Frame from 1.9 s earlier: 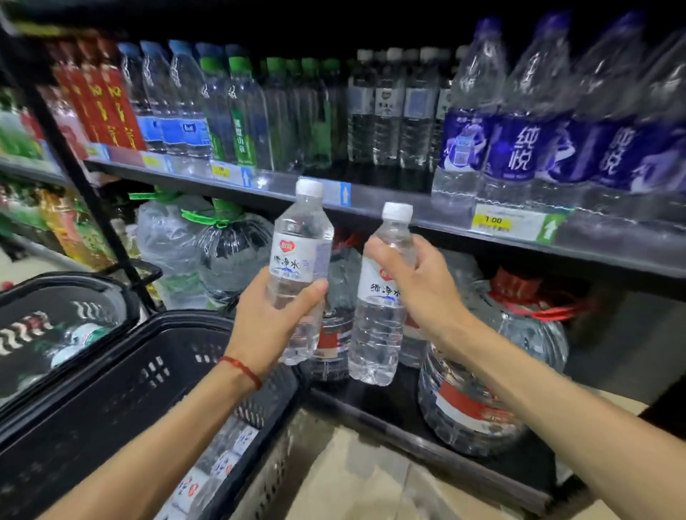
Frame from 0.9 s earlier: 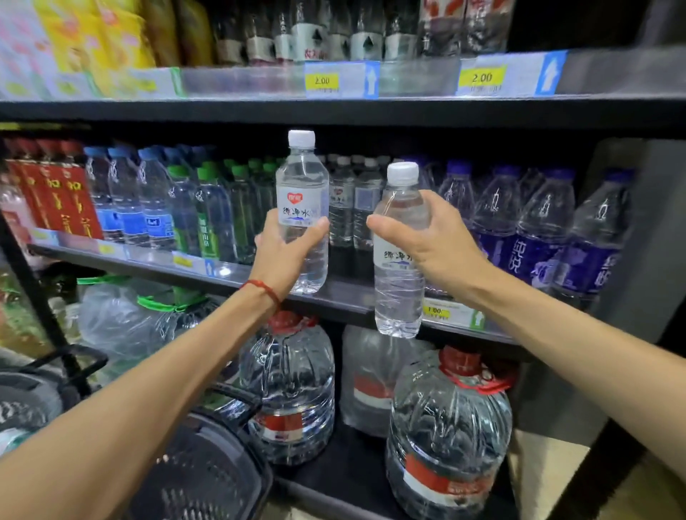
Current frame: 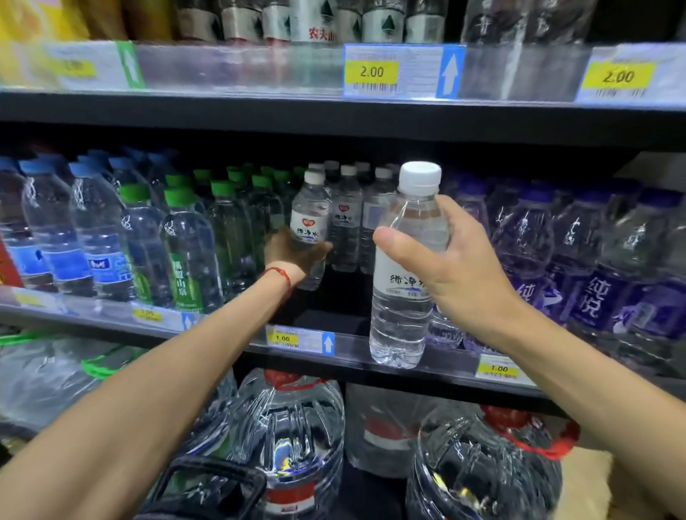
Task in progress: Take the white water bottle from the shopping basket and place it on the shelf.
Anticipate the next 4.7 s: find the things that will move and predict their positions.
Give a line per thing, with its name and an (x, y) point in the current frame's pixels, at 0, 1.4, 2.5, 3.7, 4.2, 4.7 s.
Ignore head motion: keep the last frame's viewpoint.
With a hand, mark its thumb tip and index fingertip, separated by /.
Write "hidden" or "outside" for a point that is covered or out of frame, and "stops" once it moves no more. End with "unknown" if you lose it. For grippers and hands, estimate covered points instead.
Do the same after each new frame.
white-capped water bottle: (407, 266) (419, 304) (380, 286) (349, 234) (341, 230) (343, 228)
left hand: (331, 249)/(311, 243) (324, 255)/(295, 234) (309, 294)/(291, 269) (283, 305)/(274, 289) (292, 311)/(285, 296) (298, 318)/(291, 301)
right hand: (386, 237)/(392, 217) (399, 259)/(397, 243) (339, 257)/(378, 221) (319, 229)/(345, 204) (318, 225)/(346, 204) (330, 248)/(355, 226)

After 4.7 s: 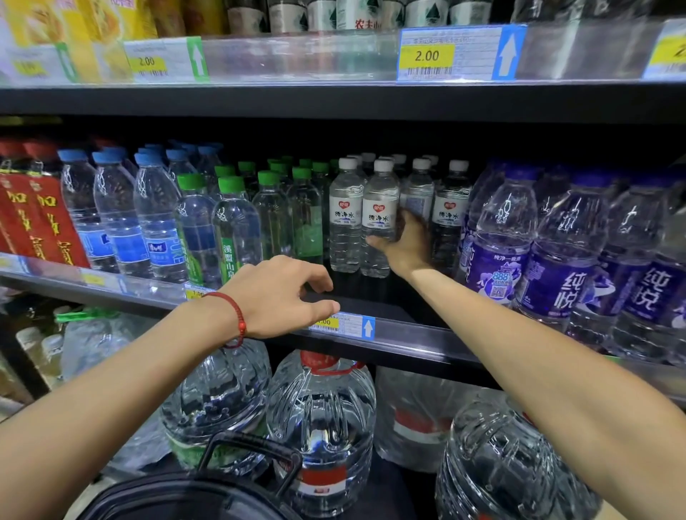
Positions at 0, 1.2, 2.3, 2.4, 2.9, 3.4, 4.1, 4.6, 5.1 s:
left hand: (341, 301)/(333, 286) (185, 473)/(178, 439) outside outside outside outside outside outside outside
right hand: (366, 239)/(391, 217) (228, 500)/(241, 467) outside outside outside outside outside outside (218, 511)/(226, 478)

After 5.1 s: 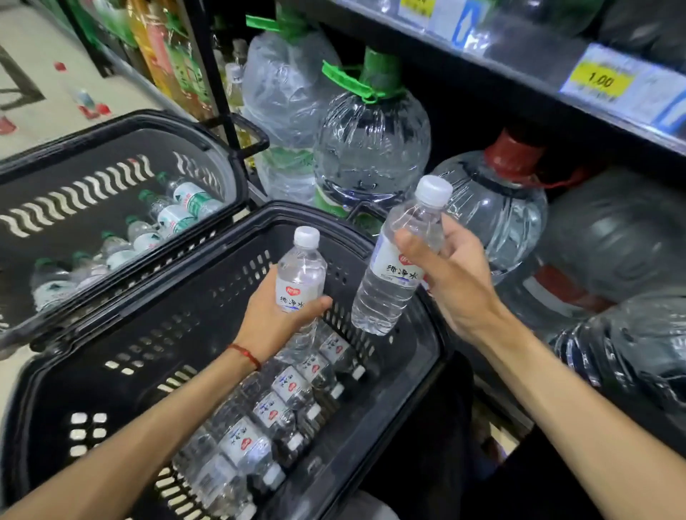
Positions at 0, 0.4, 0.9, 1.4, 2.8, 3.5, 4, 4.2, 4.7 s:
white-capped water bottle: (399, 257) hidden hidden hidden outside hidden hidden hidden hidden
white-capped water bottle: (298, 295) (379, 209) outside outside outside outside hidden outside outside
left hand: (330, 300)/(307, 263) (429, 226)/(396, 186) outside outside outside outside unknown
right hand: (390, 239)/(395, 221) (550, 144)/(541, 142) outside unknown

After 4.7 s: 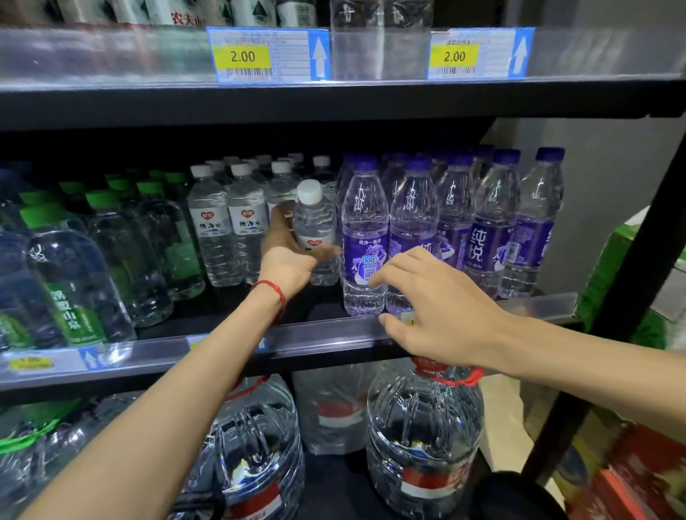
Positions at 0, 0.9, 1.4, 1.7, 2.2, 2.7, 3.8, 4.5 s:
white-capped water bottle: (316, 234) (318, 223) (321, 221) (318, 220) (318, 220) (318, 220) hidden hidden
left hand: (338, 252)/(304, 218) (330, 256)/(293, 203) (314, 250)/(297, 204) (318, 256)/(297, 213) (301, 240)/(295, 209) (185, 373)/(164, 349) outside outside
right hand: (380, 312)/(371, 279) (382, 322)/(372, 294) (374, 328)/(364, 303) (372, 330)/(363, 307) (354, 322)/(350, 304) (241, 369)/(244, 343) outside outside

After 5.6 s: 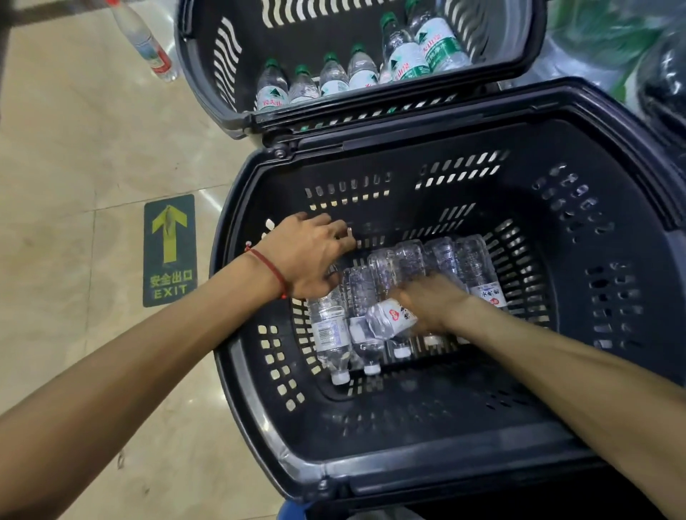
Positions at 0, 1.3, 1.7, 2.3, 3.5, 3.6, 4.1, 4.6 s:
white-capped water bottle: (405, 313) (552, 294) (663, 279) hidden hidden hidden hidden hidden
white-capped water bottle: (329, 330) hidden (464, 260) outside hidden hidden hidden hidden
right hand: (407, 332)/(390, 292) (483, 298)/(524, 270) (554, 268)/(586, 257) outside unknown

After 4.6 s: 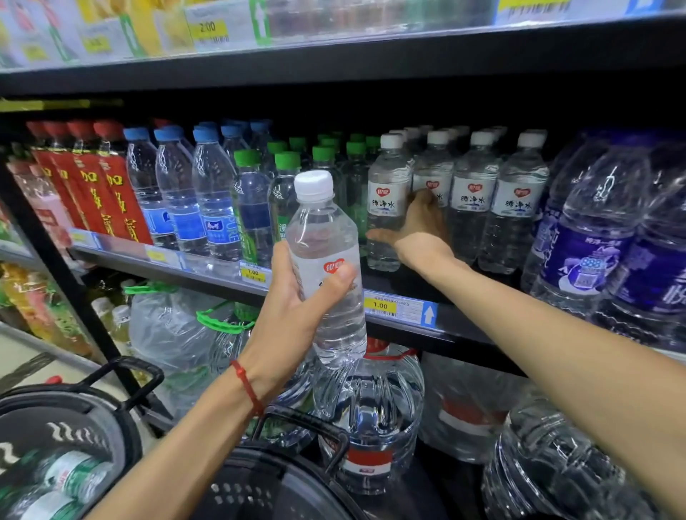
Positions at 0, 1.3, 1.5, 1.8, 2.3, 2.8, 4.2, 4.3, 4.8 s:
white-capped water bottle: (326, 270) (452, 214) (451, 213) (442, 209) (438, 209) (429, 207) hidden hidden hidden
left hand: (352, 271)/(327, 239) (487, 231)/(444, 190) (479, 235)/(441, 190) (473, 213)/(435, 183) (464, 215)/(422, 181) (401, 231)/(402, 231) outside outside outside
right hand: (367, 233)/(414, 201) (494, 317)/(494, 299) (500, 321)/(494, 304) (495, 326)/(494, 312) (497, 340)/(496, 322) (491, 344)/(492, 327) outside outside outside

